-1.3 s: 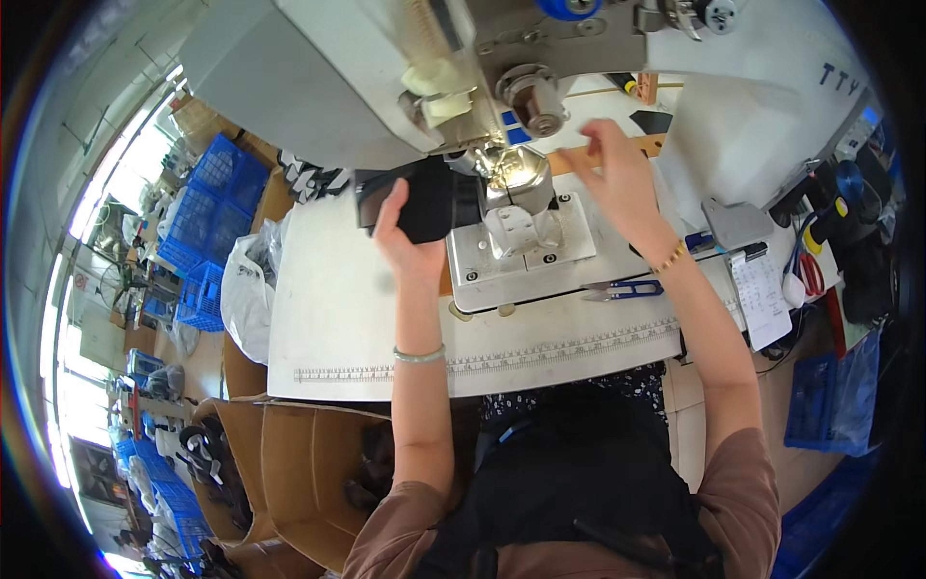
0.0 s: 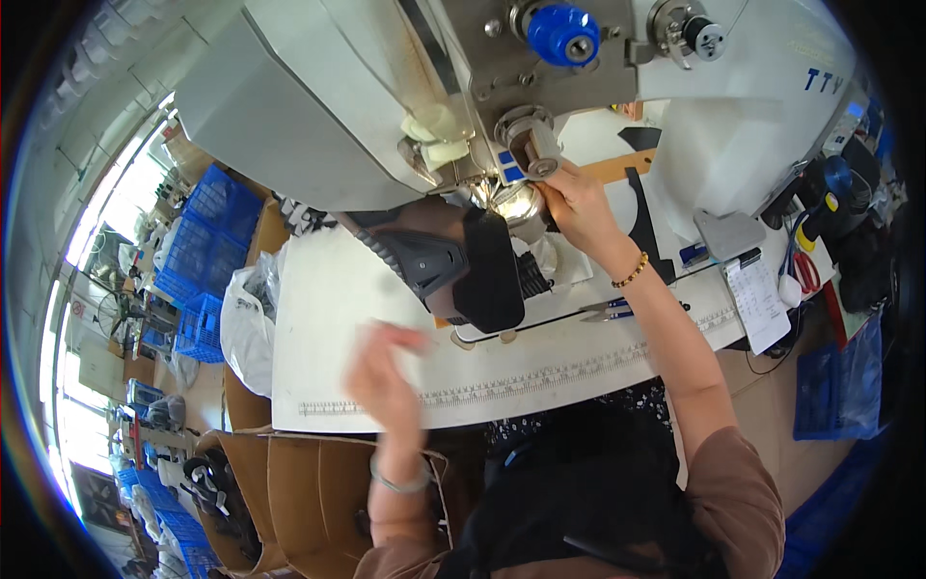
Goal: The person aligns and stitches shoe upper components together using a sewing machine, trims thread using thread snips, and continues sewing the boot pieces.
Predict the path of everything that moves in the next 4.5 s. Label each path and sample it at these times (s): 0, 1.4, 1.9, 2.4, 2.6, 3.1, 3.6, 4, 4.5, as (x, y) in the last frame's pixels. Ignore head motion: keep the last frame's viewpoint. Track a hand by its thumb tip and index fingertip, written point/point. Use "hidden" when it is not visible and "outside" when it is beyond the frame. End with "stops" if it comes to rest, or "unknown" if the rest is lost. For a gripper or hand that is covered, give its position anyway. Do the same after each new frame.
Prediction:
left hand: (385, 330)/(412, 332) (363, 194)/(347, 173) (512, 300)/(512, 254) (436, 280)/(432, 259) (425, 276)/(426, 263) (458, 301)/(469, 253) (469, 296)/(475, 250) (482, 321)/(492, 260) (491, 311)/(500, 259)
right hand: (539, 184)/(522, 172) (539, 186)/(523, 173) (567, 222)/(557, 213) (487, 247)/(490, 253) (496, 257)/(506, 270) (511, 263)/(510, 271) (505, 268)/(511, 278) (519, 269)/(510, 269) (541, 267)/(533, 264)

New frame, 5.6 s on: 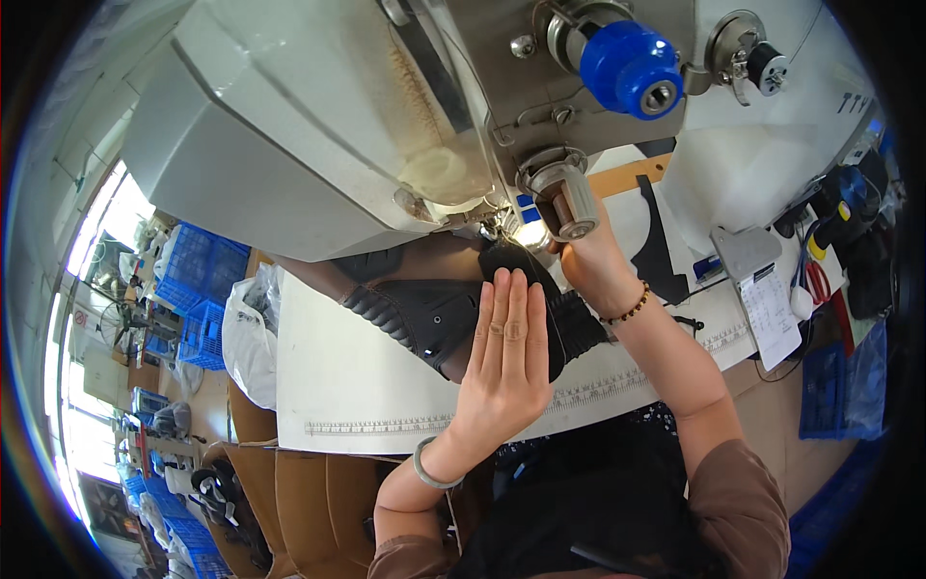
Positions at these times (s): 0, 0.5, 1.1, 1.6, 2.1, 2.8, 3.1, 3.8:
left hand: (510, 358)/(528, 286) (496, 347)/(518, 290) (458, 342)/(505, 284) (497, 361)/(476, 292) (515, 359)/(493, 284) (467, 344)/(496, 282) (463, 337)/(490, 277) (466, 303)/(472, 266)
right hand: (540, 186)/(540, 203) (548, 186)/(543, 205) (552, 196)/(547, 207) (498, 318)/(501, 311) (502, 335)/(515, 333) (510, 286)/(518, 311) (504, 283)/(510, 309) (486, 279)/(488, 307)

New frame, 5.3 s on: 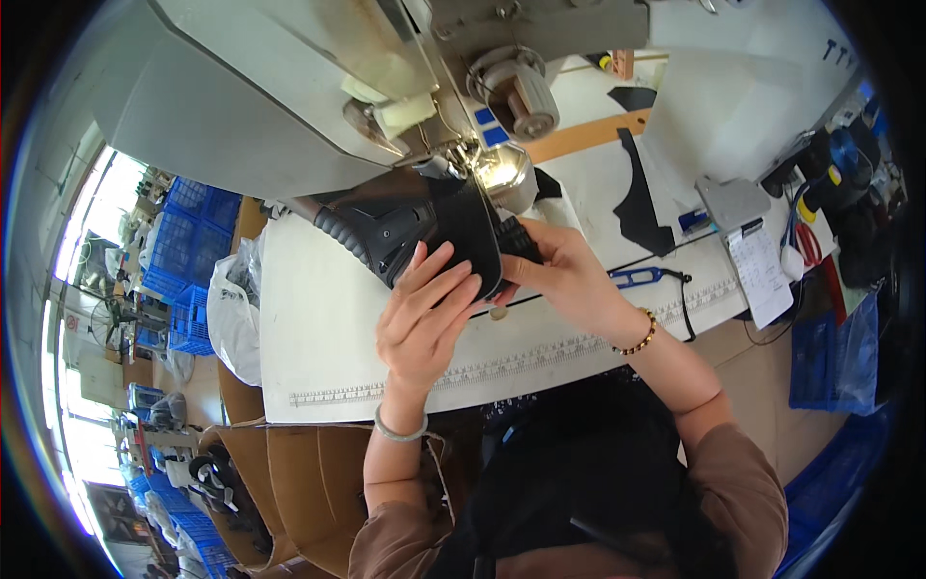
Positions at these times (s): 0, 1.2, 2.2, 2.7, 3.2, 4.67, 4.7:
black and brown boot upper: (412, 234) (405, 230) (413, 220) (406, 215) (410, 219) (397, 211) (398, 211)
left hand: (482, 304)/(477, 279) (461, 298)/(481, 272) (453, 268)/(468, 243) (470, 261)/(478, 240) (461, 263)/(477, 252) (472, 217)/(465, 208) (472, 216)/(466, 206)
right hand: (500, 262)/(485, 255) (501, 245)/(492, 254) (485, 209)/(496, 245) (493, 202)/(508, 242) (524, 243)/(510, 221) (510, 191)/(509, 173) (509, 187)/(510, 169)

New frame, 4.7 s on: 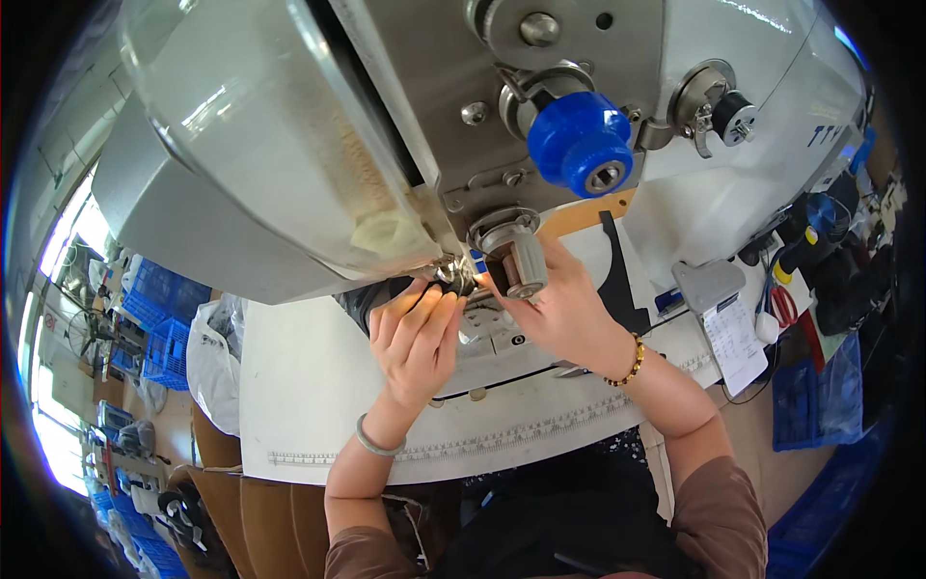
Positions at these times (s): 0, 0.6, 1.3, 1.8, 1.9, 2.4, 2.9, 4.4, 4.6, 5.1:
black and brown boot upper: (388, 301) (374, 312) (347, 342) (382, 382) (383, 378) (376, 375) (373, 372) (386, 396) (406, 412) (422, 418)
left hand: (458, 308)/(453, 302) (412, 324)/(428, 294) (445, 332)/(435, 294) (427, 320)/(405, 285) (450, 312)/(427, 288) (452, 331)/(433, 294) (451, 318)/(432, 285) (442, 321)/(430, 292) (454, 321)/(429, 304) (455, 320)/(438, 295)
right hand: (496, 286)/(497, 272) (494, 273)/(497, 257) (453, 401)/(445, 364) (453, 349)/(443, 371) (453, 327)/(453, 343) (465, 322)/(473, 345) (463, 305)/(473, 340) (472, 380)/(460, 363) (500, 359)/(486, 353) (507, 306)/(483, 310)

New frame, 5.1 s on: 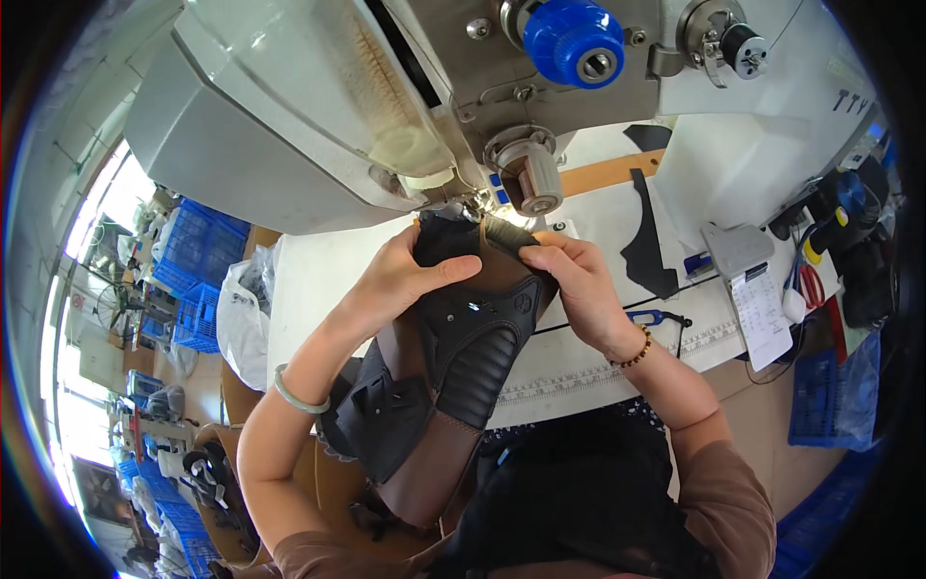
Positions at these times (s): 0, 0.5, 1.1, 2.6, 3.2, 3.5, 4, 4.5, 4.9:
black and brown boot upper: (441, 362) (472, 373) (461, 369) (450, 363) (402, 335) (387, 318) (394, 291) (390, 315) (389, 316)
left hand: (478, 262)/(463, 240) (484, 257)/(477, 253) (481, 250)/(472, 247) (455, 254)/(438, 265) (444, 231)/(444, 209) (437, 228)/(433, 193) (446, 381)/(451, 334) (469, 304)/(463, 266) (475, 301)/(469, 271)
right hand: (530, 250)/(507, 254) (522, 235)/(516, 237) (534, 234)/(529, 260) (529, 225)/(566, 225) (516, 243)/(552, 263) (512, 249)/(544, 260) (506, 350)/(498, 314) (510, 283)/(489, 261) (510, 287)/(489, 267)

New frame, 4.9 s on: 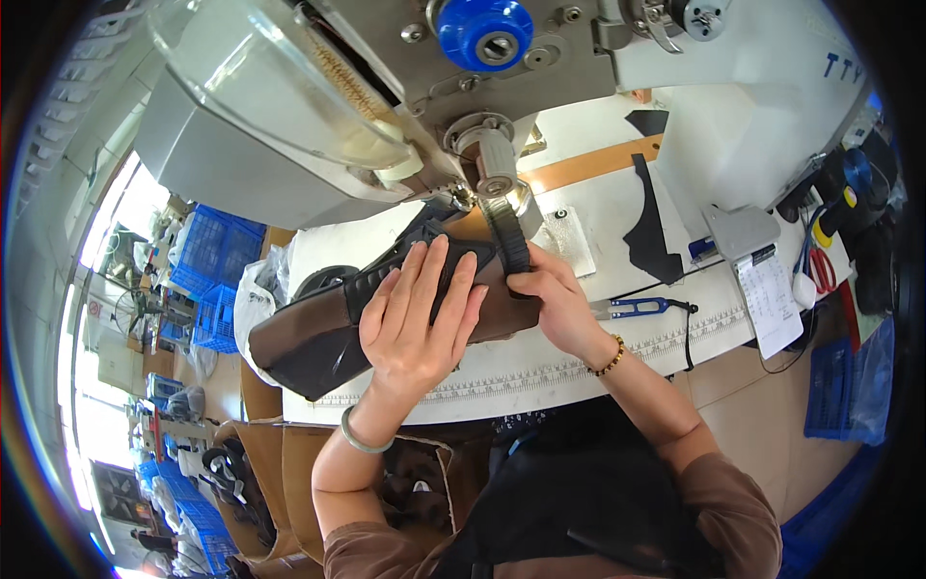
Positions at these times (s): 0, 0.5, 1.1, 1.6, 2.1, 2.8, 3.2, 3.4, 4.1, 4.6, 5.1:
black and brown boot upper: (388, 304) (393, 308) (383, 284) (386, 285) (384, 278) (387, 282) (379, 268) (377, 269) (380, 266) (389, 285) (390, 276)
left hand: (470, 288)/(462, 258) (479, 289)/(468, 258) (447, 288)/(474, 242) (468, 286)/(457, 238) (451, 298)/(450, 237) (455, 298)/(459, 244) (446, 288)/(450, 229) (446, 290)/(448, 229) (421, 282)/(437, 230) (431, 302)/(444, 235) (431, 293)/(439, 231)
right hand: (505, 273)/(485, 254) (504, 269)/(491, 256) (498, 268)/(485, 258) (501, 272)/(488, 255) (510, 268)/(503, 255) (501, 274)/(512, 249) (496, 269)/(530, 263) (494, 267)/(529, 264) (502, 283)/(512, 265) (499, 288)/(503, 286) (506, 264)/(507, 276)

